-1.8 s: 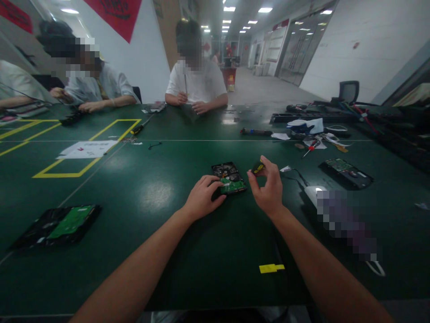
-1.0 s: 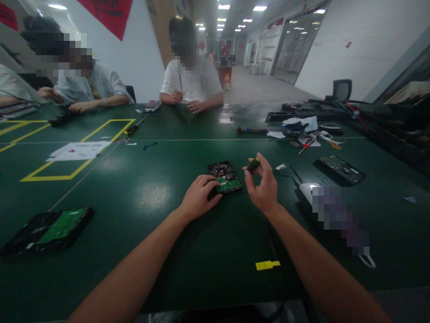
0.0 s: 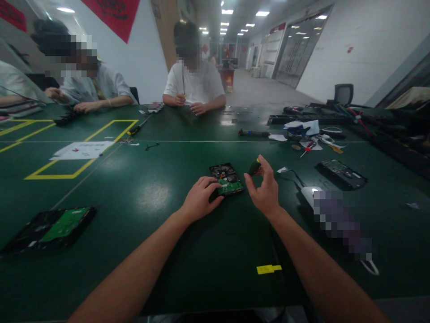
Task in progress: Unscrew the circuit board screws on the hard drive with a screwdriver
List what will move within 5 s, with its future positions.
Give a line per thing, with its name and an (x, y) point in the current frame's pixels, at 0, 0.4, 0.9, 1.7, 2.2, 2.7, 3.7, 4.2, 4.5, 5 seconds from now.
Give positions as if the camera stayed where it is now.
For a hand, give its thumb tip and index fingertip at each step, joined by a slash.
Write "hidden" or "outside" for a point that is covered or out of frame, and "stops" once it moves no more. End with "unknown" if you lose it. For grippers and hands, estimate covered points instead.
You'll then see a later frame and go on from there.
black and yellow screwdriver: (253, 170) (252, 167) (252, 168) (249, 169) (249, 169) (245, 166) (248, 169) stops
right hand: (248, 176)/(261, 156) (250, 175)/(261, 154) (247, 175)/(258, 155) (246, 176)/(256, 154) (246, 177)/(253, 156) (252, 162)/(247, 153) (250, 159)/(249, 162) (249, 157)/(252, 157) (255, 159)/(249, 155) (250, 158)/(250, 159)

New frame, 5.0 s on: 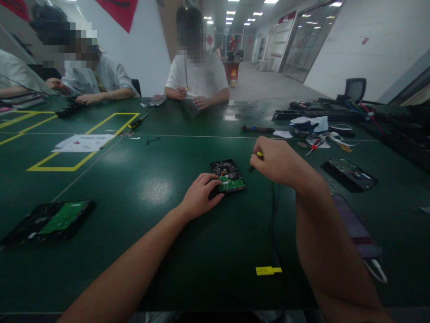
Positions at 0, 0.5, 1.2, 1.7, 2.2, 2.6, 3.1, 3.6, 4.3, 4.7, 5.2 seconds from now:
right hand: (254, 156)/(253, 157) (250, 165)/(246, 163) (248, 170)/(251, 168) (251, 171)/(248, 169) (251, 169)/(245, 166) (249, 166)/(246, 164) (248, 167)/(249, 164) (249, 167)/(247, 163) (245, 168)/(250, 166) (255, 171)/(253, 166) (247, 169)/(254, 166)

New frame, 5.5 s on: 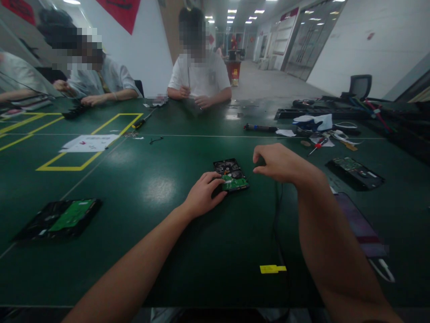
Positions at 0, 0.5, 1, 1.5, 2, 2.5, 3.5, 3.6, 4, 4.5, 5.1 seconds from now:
right hand: (257, 169)/(257, 163) (259, 172)/(257, 165) (255, 169)/(252, 164) (253, 168)/(250, 161) (252, 165)/(249, 159) (253, 164)/(252, 158) (254, 166)/(252, 165) (252, 165)/(253, 164) (250, 164)/(252, 164) (250, 163)/(250, 162) (254, 166)/(247, 163)

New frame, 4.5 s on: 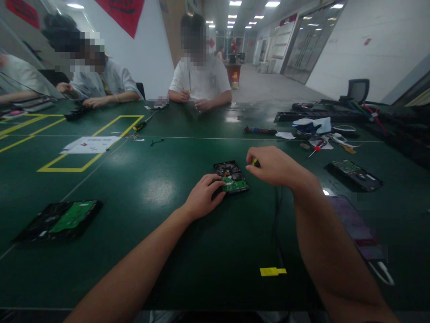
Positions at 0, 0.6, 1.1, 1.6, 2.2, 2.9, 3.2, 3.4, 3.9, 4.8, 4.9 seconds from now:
right hand: (250, 166)/(250, 164) (254, 169)/(247, 165) (251, 163)/(250, 161) (252, 166)/(249, 161) (249, 165)/(247, 162) (252, 149)/(244, 161) (253, 153)/(246, 162) (253, 154)/(247, 161) (247, 154)/(243, 163) stops

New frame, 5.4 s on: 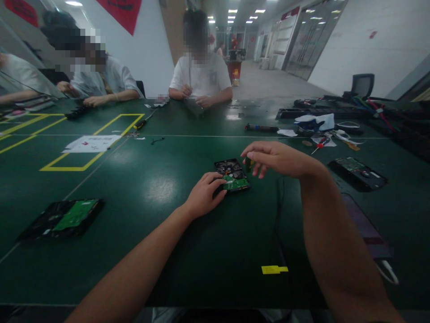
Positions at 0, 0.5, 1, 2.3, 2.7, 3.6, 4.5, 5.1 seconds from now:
black and yellow screwdriver: (248, 164) (257, 166) (251, 166) (252, 163) (250, 158) stops
right hand: (247, 157)/(241, 158) (254, 154)/(252, 159) (252, 155)/(242, 159) (252, 151)/(250, 154) (250, 147)/(250, 148) (256, 151)/(252, 144) stops

